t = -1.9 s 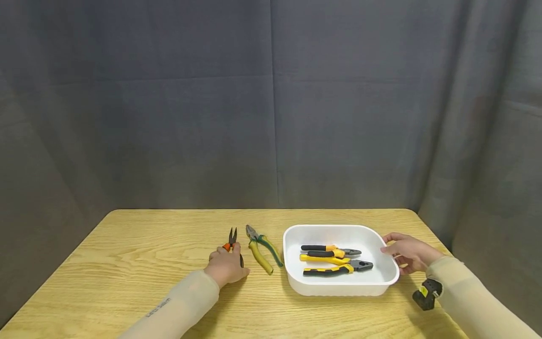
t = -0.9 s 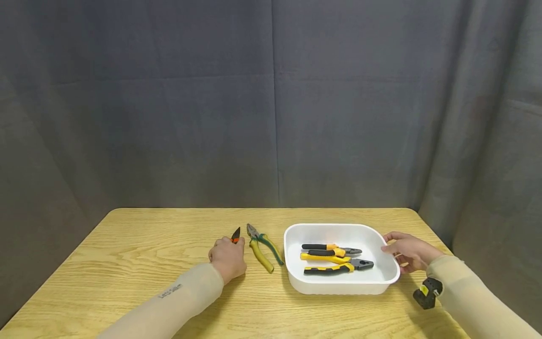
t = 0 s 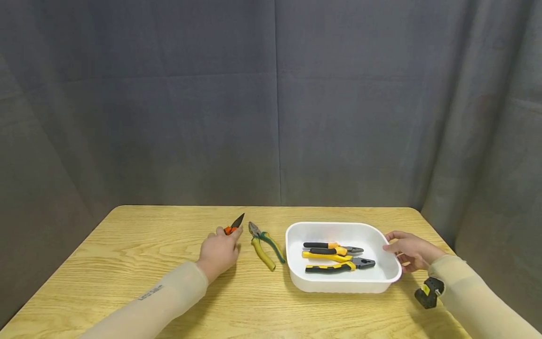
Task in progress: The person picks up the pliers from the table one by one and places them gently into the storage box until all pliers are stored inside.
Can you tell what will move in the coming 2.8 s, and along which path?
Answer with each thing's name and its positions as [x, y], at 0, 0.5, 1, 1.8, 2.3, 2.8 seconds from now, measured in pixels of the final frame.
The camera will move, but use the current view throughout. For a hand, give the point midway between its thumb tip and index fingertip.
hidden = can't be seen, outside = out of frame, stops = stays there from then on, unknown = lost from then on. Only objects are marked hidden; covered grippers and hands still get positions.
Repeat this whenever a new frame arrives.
orange and black needle-nose pliers: [229, 231] [232, 228] [231, 226] [241, 223] [249, 223] [257, 223]
left hand: [243, 233] [244, 232] [242, 231] [249, 229] [256, 230] [260, 231]

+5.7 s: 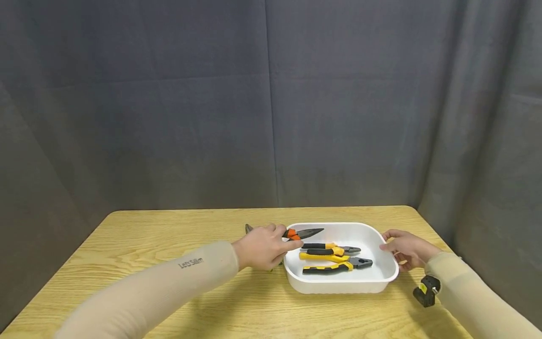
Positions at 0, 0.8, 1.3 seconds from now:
orange and black needle-nose pliers: [292, 234] [306, 236] [316, 238]
left hand: [293, 243] [307, 245] [316, 246]

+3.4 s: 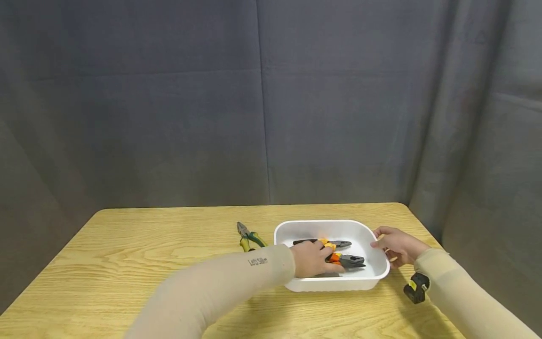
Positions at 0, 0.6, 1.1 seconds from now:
left hand: [331, 264] [325, 259] [301, 243]

